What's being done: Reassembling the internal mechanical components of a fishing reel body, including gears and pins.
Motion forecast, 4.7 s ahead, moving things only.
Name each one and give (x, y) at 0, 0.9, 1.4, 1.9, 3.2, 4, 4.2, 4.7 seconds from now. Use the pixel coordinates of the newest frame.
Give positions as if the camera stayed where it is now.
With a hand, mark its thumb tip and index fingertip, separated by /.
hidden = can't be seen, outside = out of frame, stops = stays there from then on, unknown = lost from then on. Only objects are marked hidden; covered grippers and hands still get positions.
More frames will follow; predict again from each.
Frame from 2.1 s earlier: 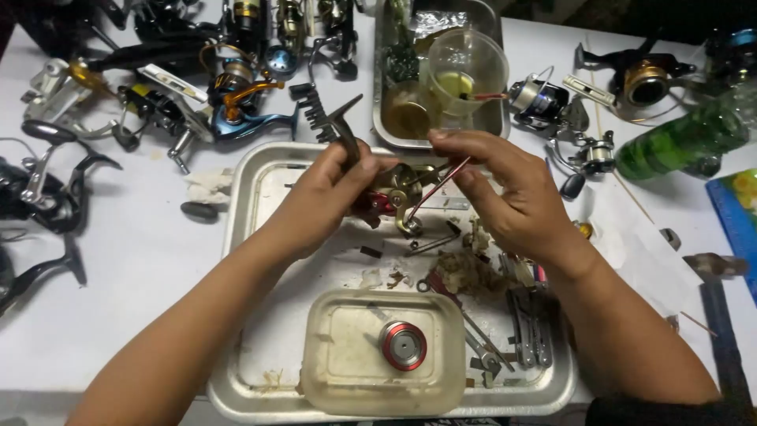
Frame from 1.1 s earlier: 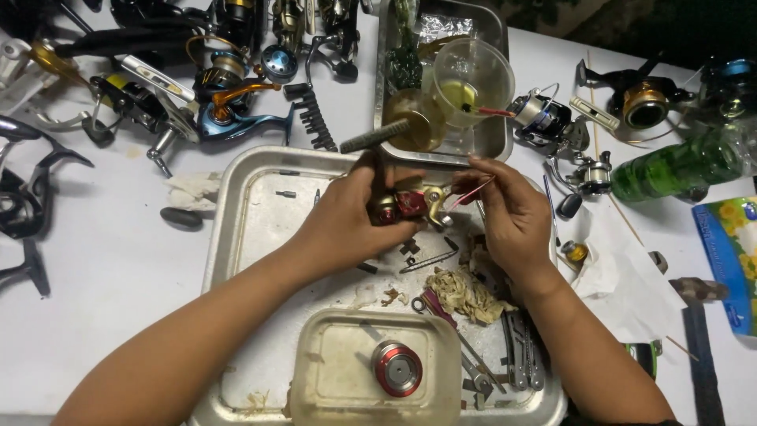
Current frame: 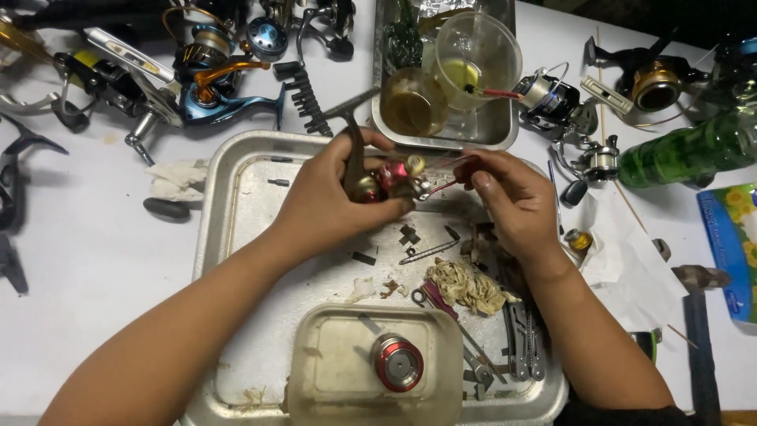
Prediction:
gold fishing reel body with red bail: (384, 180) (381, 190) (395, 206) (406, 196) (408, 197) (381, 185) (387, 193) (378, 196)
left hand: (406, 215)/(391, 151) (396, 199)/(392, 156) (407, 225)/(406, 175) (409, 224)/(402, 181) (431, 233)/(390, 120) (398, 184)/(346, 95) (367, 170)/(355, 109) (353, 173)/(353, 119)
right hand: (474, 174)/(466, 152) (472, 179)/(465, 152) (440, 185)/(435, 166) (483, 172)/(471, 141) (446, 210)/(448, 192) (450, 202)/(442, 185) (453, 193)/(445, 178) (526, 193)/(522, 161)

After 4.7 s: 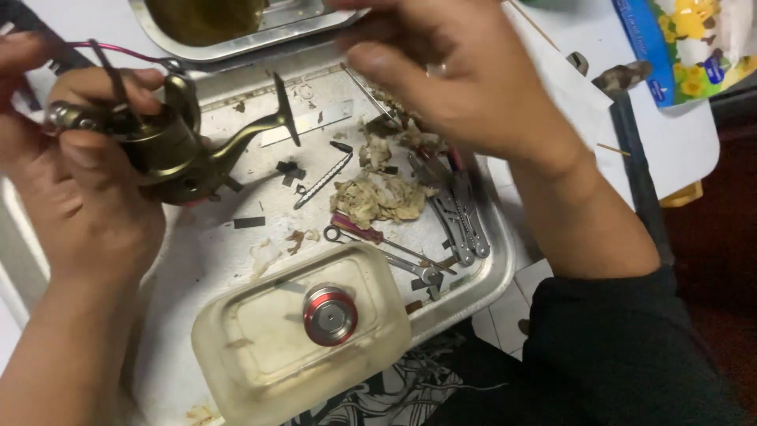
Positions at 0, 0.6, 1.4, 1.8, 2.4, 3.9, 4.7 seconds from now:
gold fishing reel body with red bail: (172, 151) (153, 134) (159, 145) (143, 153) (152, 151) (147, 148) (120, 148)
small metal sleeve: hidden hidden hidden hidden (649, 96) (472, 192) (417, 84)
left hand: (84, 139)/(43, 51) (99, 131)/(104, 93) (34, 101)/outside (3, 126)/(61, 71) (5, 139)/(116, 88) (12, 133)/outside outside
right hand: (354, 62)/(331, 14) (450, 153)/(447, 138) (429, 164)/(431, 132) (448, 181)/(438, 159) (654, 101)/(667, 69) (456, 199)/(465, 185) (381, 139)/(380, 111)

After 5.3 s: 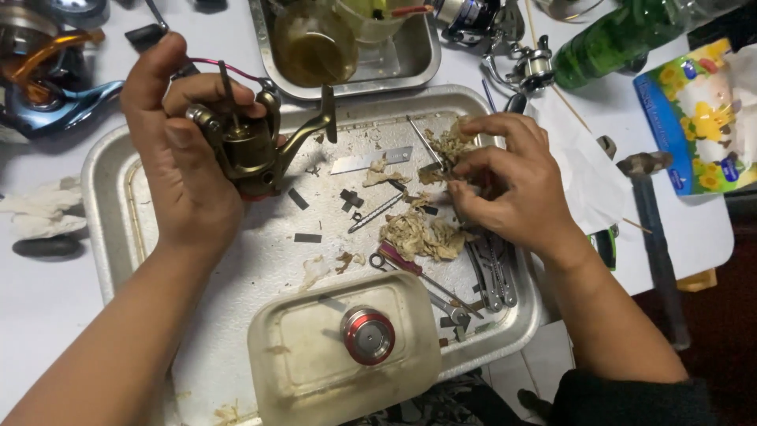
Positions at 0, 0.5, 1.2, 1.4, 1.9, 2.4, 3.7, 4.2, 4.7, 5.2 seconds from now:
gold fishing reel body with red bail: (252, 154) (258, 156) (262, 160) (254, 156) (256, 155) (261, 159) (261, 154) (267, 157) (283, 172) (89, 285)
small metal sleeve: (491, 164) (506, 184) (481, 199) (474, 203) (458, 213) (461, 213) (472, 177) (466, 189) (484, 182) (484, 176)
crumpled stained tissue wad: (423, 237) (423, 237) (411, 234) (402, 235) (425, 235) stops
left hand: (181, 126)/(173, 49) (180, 132)/(176, 59) (179, 128)/(169, 50) (180, 127)/(170, 49) (181, 128)/(174, 53) (181, 131)/(170, 52) (182, 125)/(172, 48) (185, 129)/(175, 52) (317, 185)/(276, 102) (98, 197)/outside
right hand: (450, 184)/(460, 173) (495, 201)/(508, 187) (423, 220)/(423, 209) (418, 229)/(412, 209) (466, 210)/(449, 199) (469, 213)/(460, 204) (466, 198)/(465, 161) (460, 216)/(464, 174) (481, 195)/(485, 175) (489, 180)/(488, 165)

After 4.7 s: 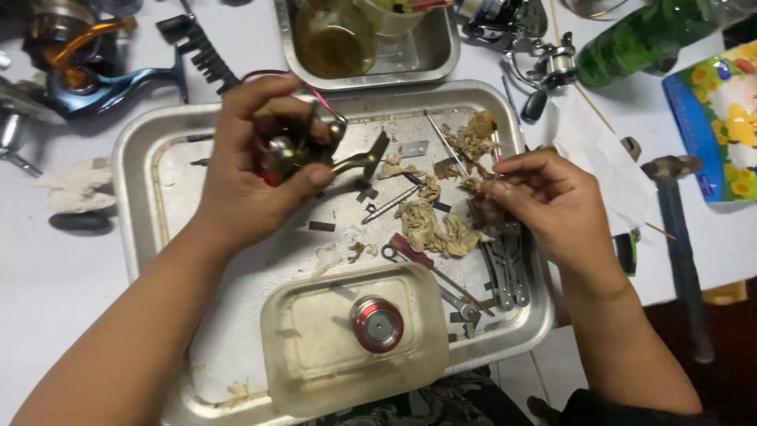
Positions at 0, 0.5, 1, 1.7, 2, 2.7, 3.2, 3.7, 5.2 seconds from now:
gold fishing reel body with red bail: (296, 154) (131, 234) (186, 279) (176, 246) stops
small metal sleeve: (497, 178) (497, 171) (460, 173) (420, 165) (380, 153) (357, 113) (350, 118) (356, 133) (368, 144)
small dark sandpaper strip: (441, 206) (441, 206) (441, 206) (441, 206) (441, 206) (437, 202) (462, 182) (395, 113) hidden
left hand: (329, 171)/(292, 88) (122, 171)/(29, 64) (170, 227)/(154, 184) (154, 196)/(124, 161) (401, 184)/(390, 121) (356, 124)/(365, 108) (350, 130)/(358, 112) (356, 146)/(356, 129) (360, 152)/(366, 147)
right hand: (493, 190)/(498, 170) (503, 176)/(502, 161) (462, 186)/(461, 156) (419, 159)/(421, 141) (384, 136)/(399, 132) (442, 213)/(446, 204) (478, 194)/(473, 195) (397, 113)/(393, 104) (382, 139)/(380, 135)

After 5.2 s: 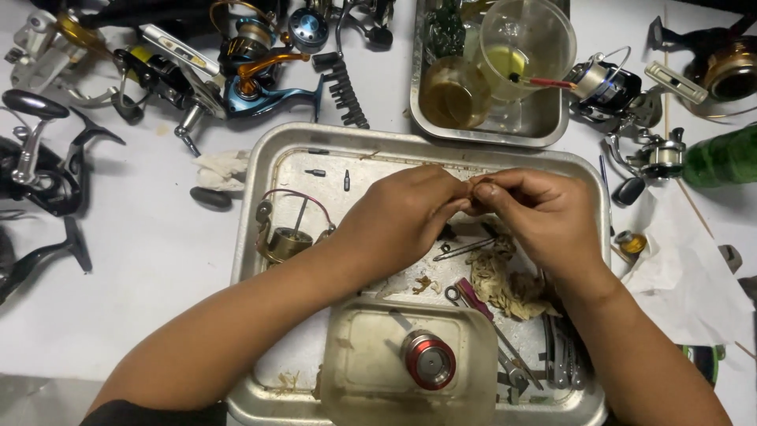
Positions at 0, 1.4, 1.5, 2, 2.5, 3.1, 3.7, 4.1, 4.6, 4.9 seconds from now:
small metal sleeve: (468, 196) (463, 194) (464, 190) (464, 180) (463, 178) (466, 185) stops
small dark sandpaper strip: hidden (473, 191) (483, 182) (494, 177) (493, 174) (488, 185) (491, 182) stops
left hand: (460, 201)/(466, 198) (454, 193)/(462, 189) (460, 195)/(466, 192) (470, 189)/(475, 173) (452, 172)/(445, 190) (461, 188)/(454, 193) (467, 200)/(462, 200) stops
right hand: (479, 194)/(477, 189) (469, 199)/(471, 189) (480, 191)/(472, 188) (482, 188)/(476, 182) (484, 186)/(487, 170) (474, 188)/(465, 184) (482, 193)/(474, 194) (479, 188)/(473, 193) (482, 190)/(472, 191) (482, 185)/(471, 181)

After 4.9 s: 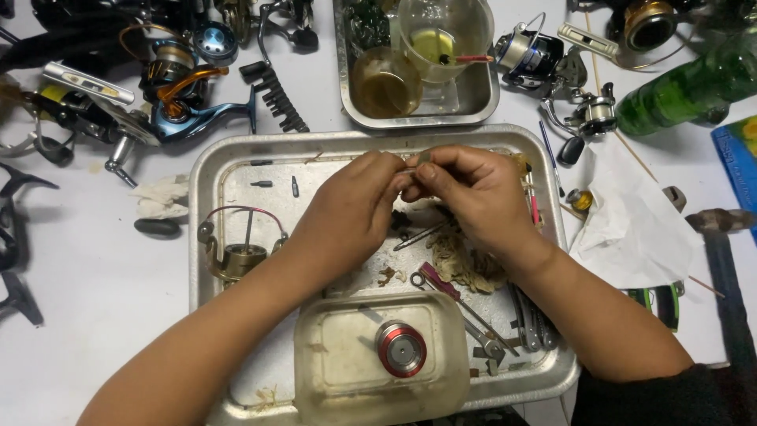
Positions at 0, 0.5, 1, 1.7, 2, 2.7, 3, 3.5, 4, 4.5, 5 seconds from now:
small metal sleeve: (407, 170) (404, 169) (405, 163) (404, 169) (404, 173) (405, 169) (406, 168) (411, 170) (412, 166) (409, 170) (398, 148)
small dark sandpaper strip: (423, 157) (415, 166) (443, 139) (423, 161) (420, 165) (419, 163) (420, 163) (424, 157) (424, 149) (416, 157) (452, 128)
left hand: (403, 180)/(403, 184) (403, 175)/(401, 186) (391, 165)/(396, 177) (401, 177)/(400, 181) (398, 178)/(396, 187) (401, 179)/(400, 185) (403, 175)/(401, 184) (404, 183)/(401, 180) (405, 177)/(404, 177) (404, 165)/(406, 187) (384, 151)/(399, 167)
right hand: (420, 167)/(410, 165) (420, 172)/(411, 164) (444, 145)/(438, 144) (418, 171)/(410, 161) (417, 178)/(410, 179) (418, 176)/(415, 178) (419, 174)/(413, 165) (423, 167)/(414, 171) (424, 160)/(415, 162) (422, 172)/(417, 162) (456, 133)/(449, 126)

